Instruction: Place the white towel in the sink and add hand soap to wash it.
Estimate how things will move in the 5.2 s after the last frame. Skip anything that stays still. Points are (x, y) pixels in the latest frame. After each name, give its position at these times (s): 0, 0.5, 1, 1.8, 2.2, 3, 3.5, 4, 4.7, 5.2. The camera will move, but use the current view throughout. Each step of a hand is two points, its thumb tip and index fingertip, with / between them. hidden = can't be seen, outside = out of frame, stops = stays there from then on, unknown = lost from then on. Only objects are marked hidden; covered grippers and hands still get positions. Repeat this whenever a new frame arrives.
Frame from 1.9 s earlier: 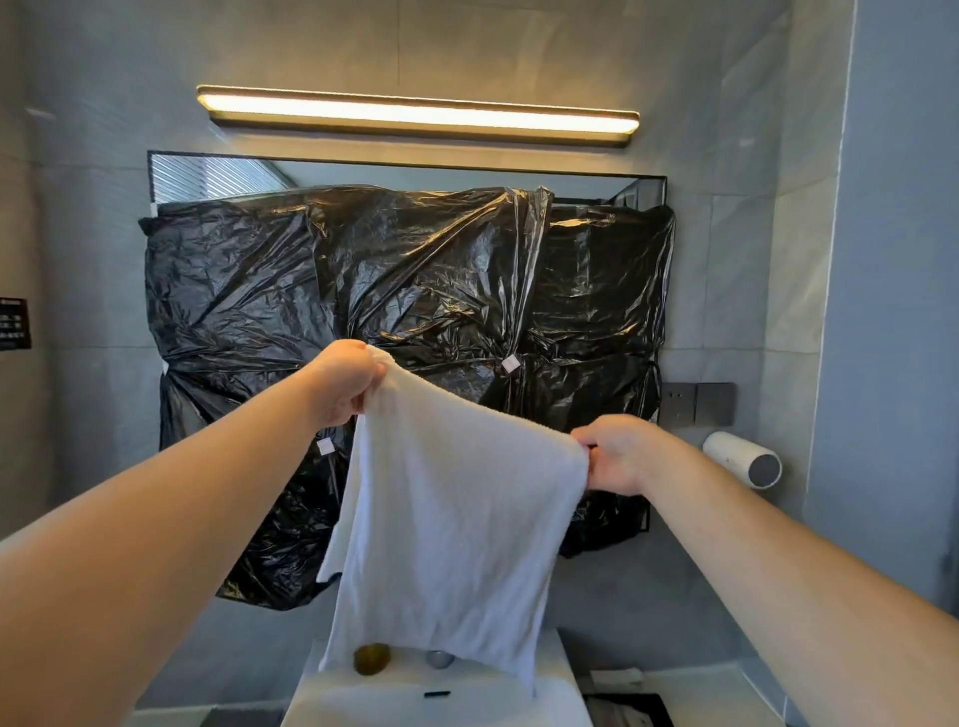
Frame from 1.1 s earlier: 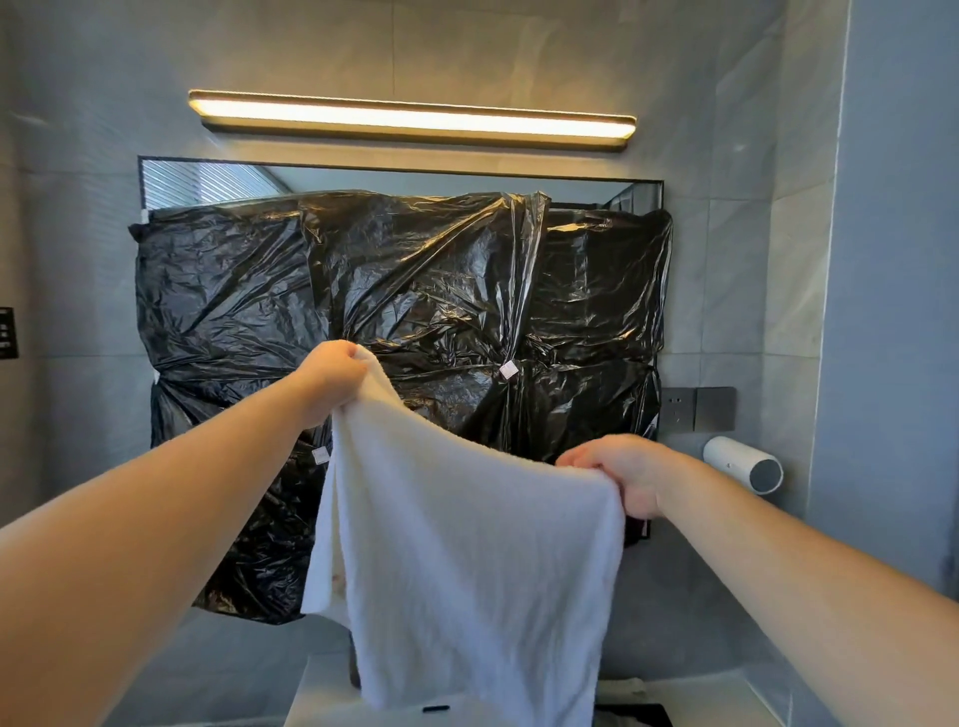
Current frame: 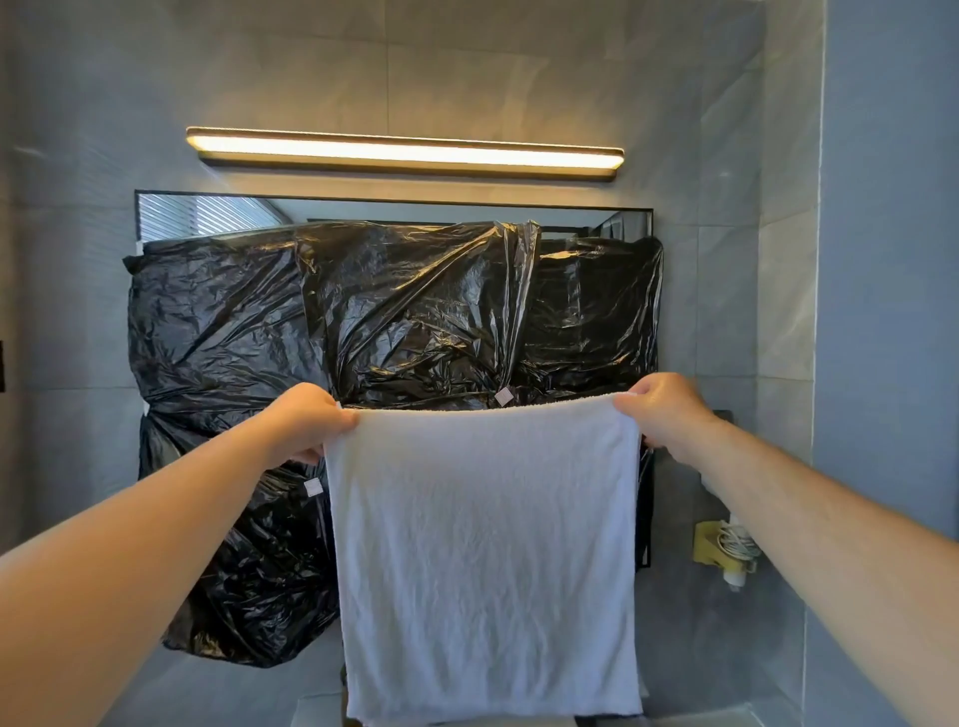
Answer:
white towel: (489, 562) (472, 563) (490, 573) (505, 585) (518, 592) (536, 599) (548, 646) (569, 656) (559, 634) (621, 659)
left hand: (352, 414)/(336, 435) (454, 396)/(480, 411) (488, 427)/(480, 427) (503, 498)/(493, 475) (507, 567)/(495, 542) (471, 527)/(492, 542) (491, 584)/(487, 607) (502, 563)/(469, 572) (480, 516)/(457, 518) (532, 531)/(499, 507)
right hand: (617, 401)/(621, 412) (489, 399)/(480, 403) (484, 417)/(474, 400) (511, 410)/(507, 411) (522, 420)/(525, 426) (536, 418)/(546, 427) (544, 447)/(566, 462) (569, 435)/(592, 450) (598, 451)/(588, 440) (591, 459)/(577, 437)

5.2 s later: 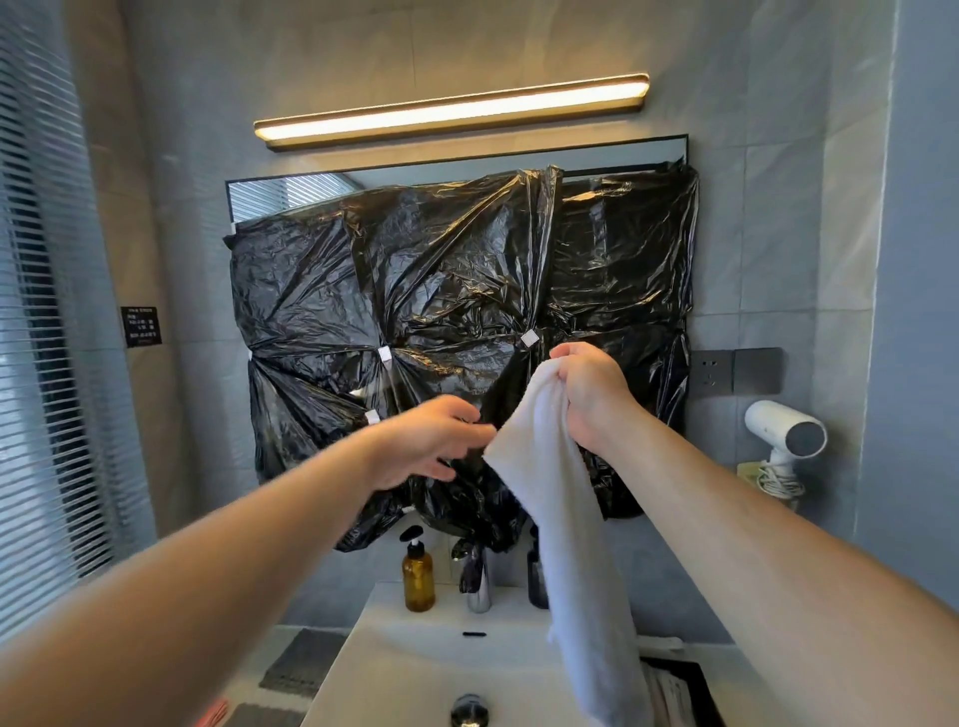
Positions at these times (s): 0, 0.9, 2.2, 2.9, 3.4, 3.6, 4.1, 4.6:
white towel: (572, 540) (486, 558) (320, 679) (209, 634) (198, 652) (212, 636) (234, 641) (231, 646)
pink towel: (213, 715) (213, 715) (213, 715) (213, 715) (213, 715) (213, 715) (213, 715) outside
left hand: (494, 433)/(481, 419) (473, 354)/(483, 364) (276, 636)/(259, 588) (175, 605)/(175, 602) (191, 639)/(194, 639) (202, 635)/(205, 620) (218, 670)/(222, 645) outside
right hand: (563, 380)/(547, 361) (527, 497)/(475, 510) (364, 582)/(389, 562) (242, 597)/(266, 597) (223, 640)/(248, 604) (241, 630)/(262, 596) (229, 676)/(252, 650) (197, 718)/(198, 716)

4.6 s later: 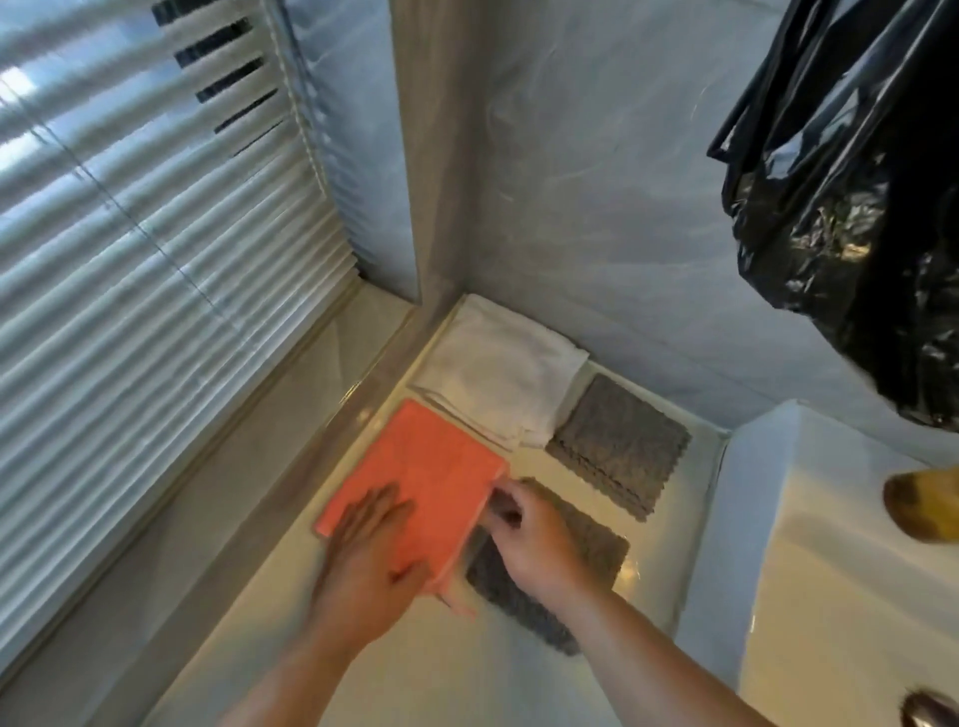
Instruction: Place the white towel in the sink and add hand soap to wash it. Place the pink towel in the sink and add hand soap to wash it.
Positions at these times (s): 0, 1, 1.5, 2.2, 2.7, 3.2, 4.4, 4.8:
pink towel: (420, 492) outside outside outside outside outside outside outside
left hand: (427, 559)/(411, 511) outside/(725, 674) outside unknown
right hand: (481, 504)/(475, 486) outside outside outside outside outside outside outside

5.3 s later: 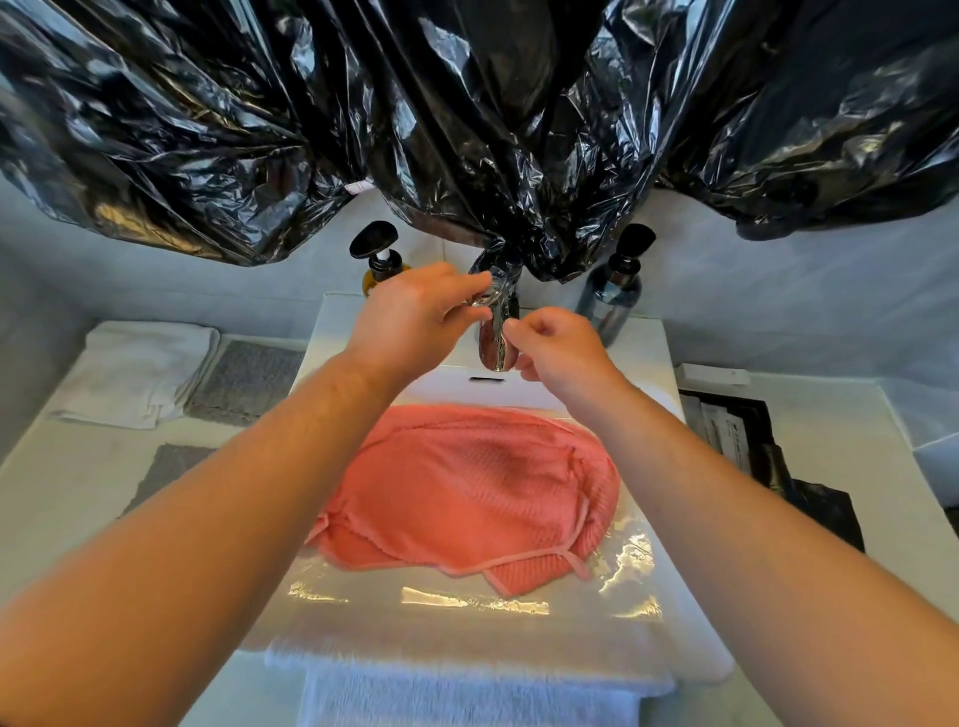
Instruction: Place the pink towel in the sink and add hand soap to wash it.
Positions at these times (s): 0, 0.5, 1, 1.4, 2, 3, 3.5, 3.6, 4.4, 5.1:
amber soap pump bottle: (381, 274) (393, 285) (462, 482) (443, 550) (435, 558) (616, 597) (534, 534) (470, 480) (395, 297) (395, 297)
chrome faucet handle: (493, 280) (499, 253) stops
left hand: (485, 303)/(483, 274) (432, 308)/(379, 278) (489, 500)/(470, 452) (467, 565)/(460, 535) (443, 550)/(450, 527) (617, 593)/(626, 575) (547, 559)/(537, 522) (490, 505)/(473, 472) (373, 348)/(345, 326) (458, 467)/(451, 466)
right hand: (507, 321)/(508, 349) (544, 397)/(538, 406) (472, 425)/(472, 373) (417, 433)/(408, 418) (394, 475)/(374, 448) (594, 503)/(590, 464) (560, 468)/(574, 424) (562, 454)/(566, 424) (581, 466)/(569, 463) (491, 542)/(486, 549)

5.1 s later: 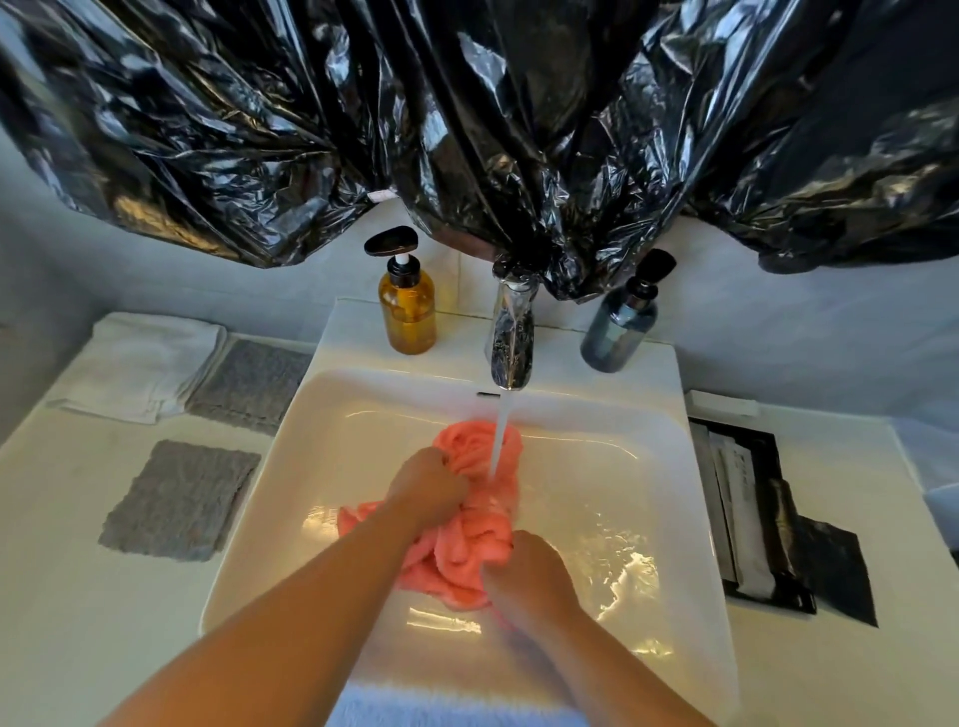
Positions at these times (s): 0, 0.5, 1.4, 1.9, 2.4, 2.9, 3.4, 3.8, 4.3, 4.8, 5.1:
pink towel: (457, 525) (484, 507) (488, 476) (491, 467) (495, 489) (493, 486) (510, 463) (489, 504) (515, 479) (515, 502) (514, 505)
left hand: (461, 483)/(453, 481) (422, 474)/(423, 490) (489, 419)/(482, 429) (474, 418)/(474, 420) (498, 416)/(503, 428) (477, 412)/(470, 430) (514, 432)/(514, 441) (477, 435)/(475, 458) (491, 518)/(492, 498) (501, 468)/(531, 480) (496, 437)/(517, 459)
right hand: (490, 564)/(485, 570) (541, 545)/(535, 562) (513, 411)/(499, 428) (520, 422)/(490, 424) (516, 402)/(500, 420) (500, 436)/(488, 444) (514, 424)/(508, 425) (510, 453)/(504, 454) (552, 444)/(547, 433) (563, 453)/(545, 456) (543, 485)/(559, 452)

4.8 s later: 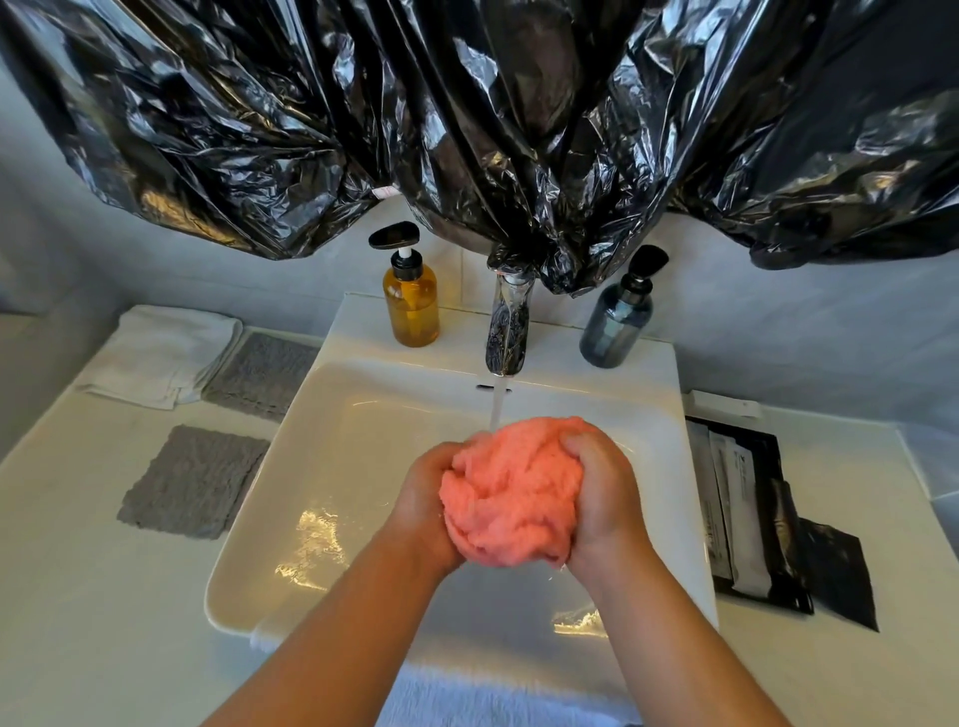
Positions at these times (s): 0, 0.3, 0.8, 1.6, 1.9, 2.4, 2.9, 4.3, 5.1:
pink towel: (511, 492) (509, 494) (512, 468) (507, 460) (497, 453) (511, 440) (494, 488) (488, 465) (490, 473)
left hand: (492, 451)/(520, 463) (487, 422)/(509, 445) (504, 444)/(500, 452) (471, 414)/(517, 430) (465, 384)/(478, 406) (533, 450)/(495, 413) (494, 431)/(509, 455) (484, 423)/(494, 453) (479, 414)/(496, 422)
right hand: (550, 437)/(534, 440) (528, 464)/(546, 434) (546, 407)/(534, 391) (542, 400)/(546, 380) (518, 442)/(507, 427) (530, 407)/(527, 393) (517, 424)/(496, 423) (507, 406)/(497, 418) (516, 432)/(511, 422)

